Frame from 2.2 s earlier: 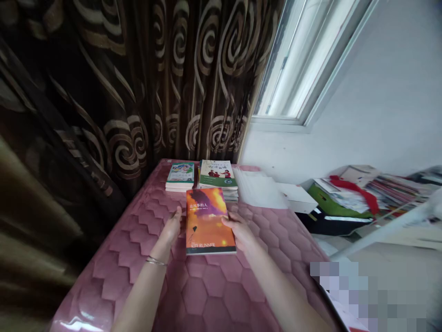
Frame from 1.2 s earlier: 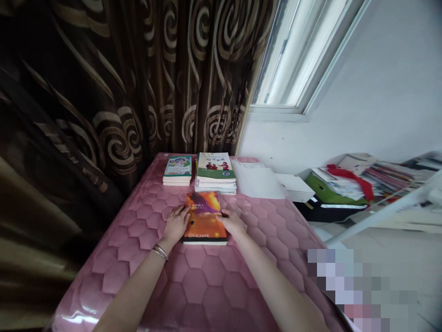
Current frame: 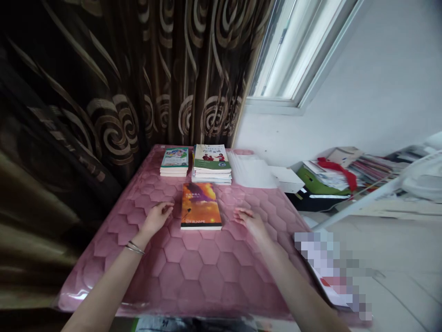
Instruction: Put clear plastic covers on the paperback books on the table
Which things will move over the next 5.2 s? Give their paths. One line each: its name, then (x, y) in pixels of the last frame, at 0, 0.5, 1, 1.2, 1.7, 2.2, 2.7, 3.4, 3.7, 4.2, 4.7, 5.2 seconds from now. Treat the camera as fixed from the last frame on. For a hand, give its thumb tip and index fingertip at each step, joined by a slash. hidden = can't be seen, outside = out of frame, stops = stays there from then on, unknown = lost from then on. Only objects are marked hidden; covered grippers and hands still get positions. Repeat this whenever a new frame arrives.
left hand: (171, 208)/(174, 206) (181, 215)/(181, 210) (181, 218)/(185, 213) (177, 216)/(179, 213) (184, 212)/(184, 212) (190, 228)/(195, 217) (186, 226)/(191, 223) (183, 228)/(185, 228) (183, 227)/(185, 230) (179, 215)/(178, 215) (194, 228)/(193, 214) (174, 216)/(179, 216)
right hand: (236, 211)/(234, 210) (221, 217)/(217, 218) (223, 221)/(218, 220) (222, 218)/(220, 220) (216, 214)/(218, 215) (218, 215)/(222, 218) (216, 219)/(212, 219) (221, 226)/(216, 227) (222, 226)/(217, 227) (219, 219)/(219, 227) (205, 191)/(207, 185) (217, 197)/(219, 200)

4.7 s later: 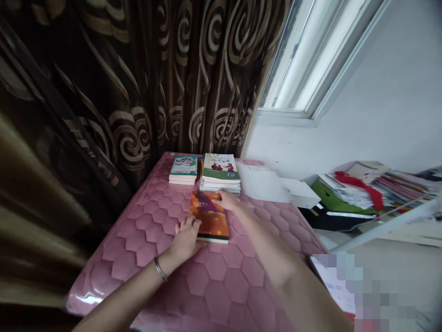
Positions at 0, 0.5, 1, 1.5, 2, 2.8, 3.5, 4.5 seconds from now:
left hand: (201, 239)/(200, 224) (181, 224)/(186, 225) (187, 200)/(189, 204) (180, 216)/(186, 218) (178, 214)/(184, 216) (184, 222)/(183, 227) (182, 222)/(183, 227) (191, 222)/(191, 225)
right hand: (213, 200)/(215, 195) (225, 208)/(227, 211) (233, 222)/(231, 220) (234, 220)/(230, 216) (235, 218)/(232, 215) (234, 229)/(232, 229) (241, 231)/(235, 228) (228, 226)/(227, 225)

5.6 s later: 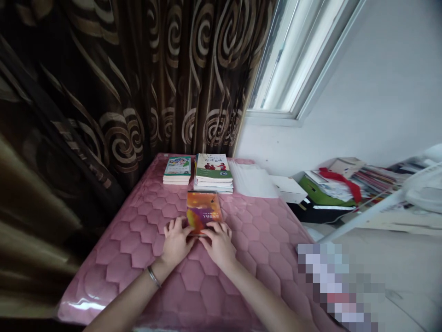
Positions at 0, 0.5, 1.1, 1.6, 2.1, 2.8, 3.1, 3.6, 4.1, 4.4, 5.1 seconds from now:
left hand: (195, 236)/(195, 230) (191, 235)/(191, 239) (189, 233)/(187, 238) (203, 238)/(199, 235) (198, 236)/(195, 239) (183, 206)/(188, 207) (187, 213)/(192, 216) (197, 226)/(198, 229) (183, 224)/(183, 227) (183, 225)/(184, 228) (198, 238)/(198, 229)
right hand: (202, 237)/(201, 233) (207, 234)/(207, 236) (225, 233)/(222, 236) (211, 195)/(210, 192) (210, 196)/(214, 199) (229, 214)/(231, 224) (231, 216)/(231, 216) (202, 228)/(203, 229) (230, 227)/(230, 229) (231, 227)/(229, 228) (224, 207)/(219, 204)

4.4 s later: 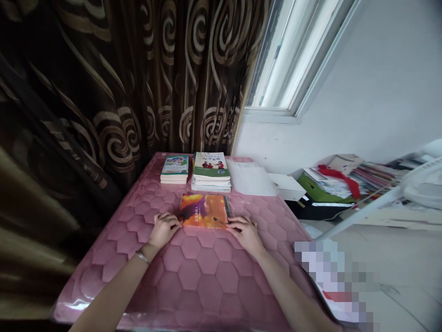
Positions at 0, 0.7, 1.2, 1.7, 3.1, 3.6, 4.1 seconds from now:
orange paperback book: (204, 211) (205, 211) (204, 214) (209, 213) (208, 213) (201, 216) (164, 208)
left hand: (180, 225)/(180, 228) (194, 237)/(195, 229) (204, 233)/(202, 236) (194, 216)/(192, 220) (196, 218)/(194, 214) (185, 227)/(187, 217) unknown
right hand: (228, 226)/(226, 227) (221, 205)/(216, 203) (215, 203)/(214, 202) (224, 218)/(225, 224) (224, 221)/(222, 219) (215, 225)/(214, 219) (177, 216)/(176, 211)

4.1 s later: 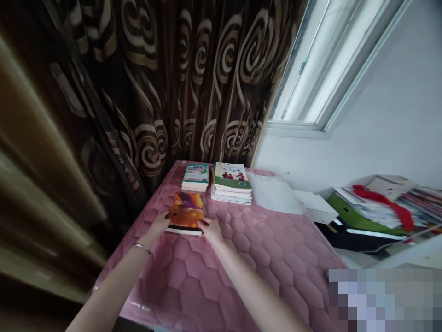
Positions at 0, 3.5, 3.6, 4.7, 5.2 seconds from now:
orange paperback book: (186, 212) (162, 204) (163, 202) hidden (180, 181)
right hand: (198, 221)/(197, 217) (189, 205)/(191, 207) (177, 215)/(180, 219) unknown

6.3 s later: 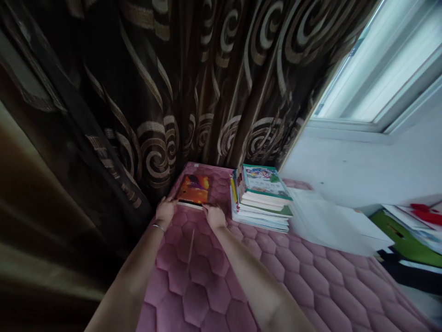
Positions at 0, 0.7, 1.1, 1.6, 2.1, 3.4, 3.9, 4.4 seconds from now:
green and white paperback book: (264, 181) (264, 181) (264, 181) (266, 178) (266, 178) (291, 225) (279, 298) (279, 298)
left hand: (173, 204)/(179, 200) (217, 259)/(217, 245) (218, 259)/(218, 246) (219, 259)/(219, 246) (218, 259)/(218, 246) (207, 254)/(217, 249) unknown
right hand: (204, 208)/(201, 204) (265, 277)/(253, 266) (292, 197)/(293, 194) (279, 190)/(285, 193) (278, 187)/(282, 191) (312, 251)/(308, 251) (309, 288)/(314, 290) (329, 229)/(320, 225)

